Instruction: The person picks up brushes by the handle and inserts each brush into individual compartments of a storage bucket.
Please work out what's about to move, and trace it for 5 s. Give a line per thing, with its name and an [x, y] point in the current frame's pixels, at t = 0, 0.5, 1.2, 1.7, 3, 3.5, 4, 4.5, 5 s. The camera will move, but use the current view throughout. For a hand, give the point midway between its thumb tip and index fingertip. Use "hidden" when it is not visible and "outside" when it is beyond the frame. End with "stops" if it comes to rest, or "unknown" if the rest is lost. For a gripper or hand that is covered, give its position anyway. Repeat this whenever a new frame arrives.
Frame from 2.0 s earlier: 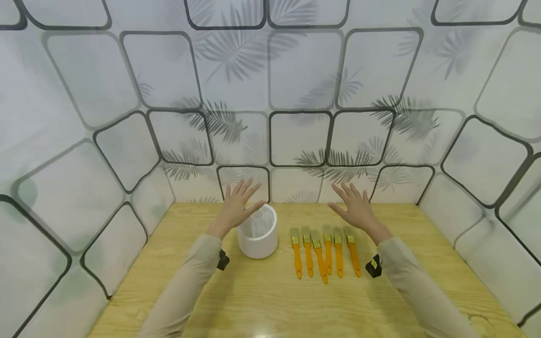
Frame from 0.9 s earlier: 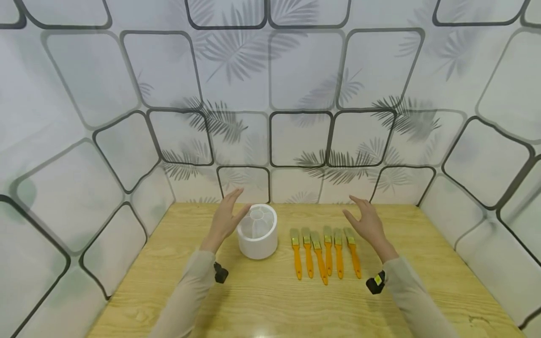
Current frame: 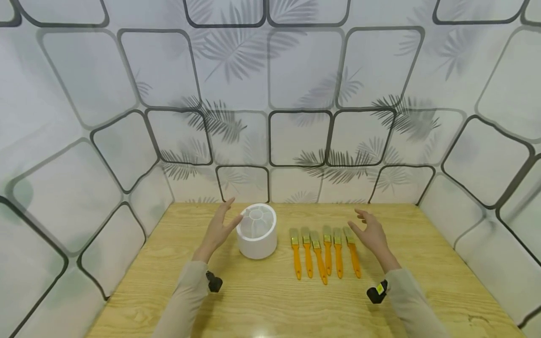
left hand: [238, 206] [236, 211] [240, 220] [241, 226] [244, 230] stops
right hand: [352, 215] [355, 219] [354, 228] [354, 234] [352, 241] [351, 242] [352, 243] stops

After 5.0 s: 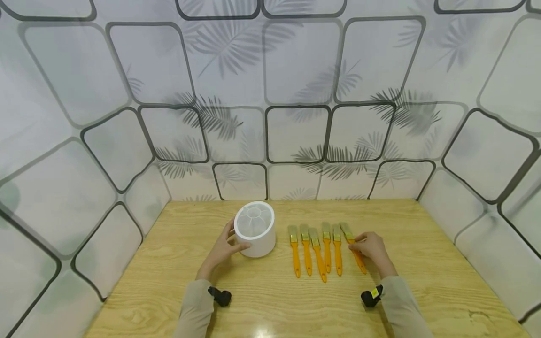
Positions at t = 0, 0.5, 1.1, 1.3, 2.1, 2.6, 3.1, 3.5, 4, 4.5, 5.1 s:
orange-handled paintbrush: [354, 248] [355, 246] [354, 242] [353, 241] [351, 234] [350, 232] [347, 228] [344, 224] [339, 220] [335, 218] [329, 215]
right hand: [353, 243] [354, 243] [353, 238] [352, 236] [350, 231] [349, 228] [345, 224] [342, 221] [339, 218] [334, 217] [328, 215]

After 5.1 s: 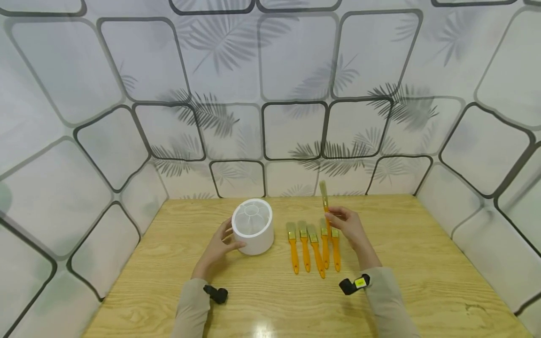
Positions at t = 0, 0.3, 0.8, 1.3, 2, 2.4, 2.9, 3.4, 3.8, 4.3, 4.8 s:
orange-handled paintbrush: [326, 212] [324, 211] [320, 210] [315, 209] [309, 207] [307, 206] [304, 205] [301, 204] [297, 203] [293, 203] [288, 203]
right hand: [326, 212] [324, 211] [319, 211] [315, 210] [309, 209] [307, 208] [304, 207] [300, 207] [297, 207] [293, 207] [288, 206]

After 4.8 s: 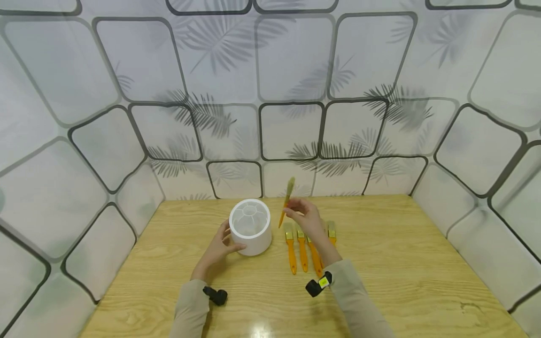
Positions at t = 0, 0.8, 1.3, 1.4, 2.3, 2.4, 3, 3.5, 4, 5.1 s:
orange-handled paintbrush: [286, 203] [281, 199] [278, 199] [276, 200] [268, 205] [267, 205] [266, 207] [265, 220] [266, 218] [267, 213]
right hand: [286, 206] [281, 204] [276, 204] [275, 205] [268, 207] [267, 208] [265, 210] [269, 210] [274, 209] [284, 213]

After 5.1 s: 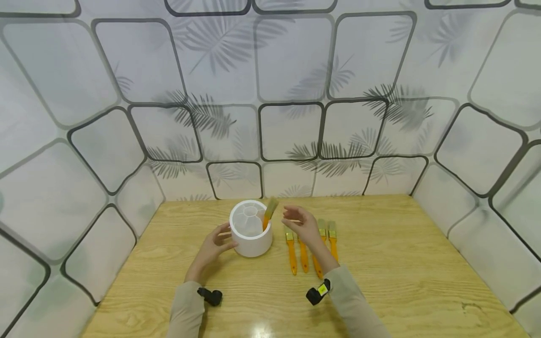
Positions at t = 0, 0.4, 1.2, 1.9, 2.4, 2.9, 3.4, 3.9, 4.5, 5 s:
right hand: [284, 214] [286, 216] [297, 218] [308, 219] [317, 219] [323, 221] [328, 223] [333, 229] [334, 233] [334, 236]

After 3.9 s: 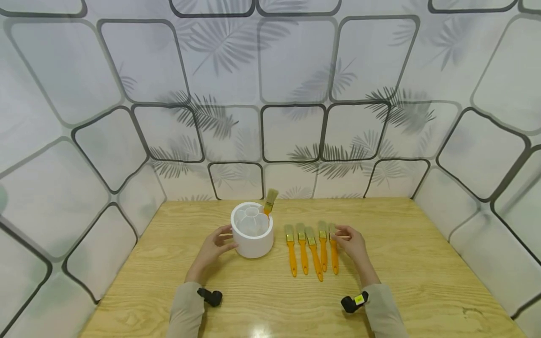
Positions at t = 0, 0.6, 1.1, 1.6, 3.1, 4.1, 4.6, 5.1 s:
orange-handled paintbrush: [334, 249] [334, 249] [334, 249] [335, 249] [335, 248] [335, 243] [334, 240] [333, 237]
right hand: [334, 231] [334, 235] [334, 238] [333, 239] [335, 243] [335, 237] [334, 234] [332, 231]

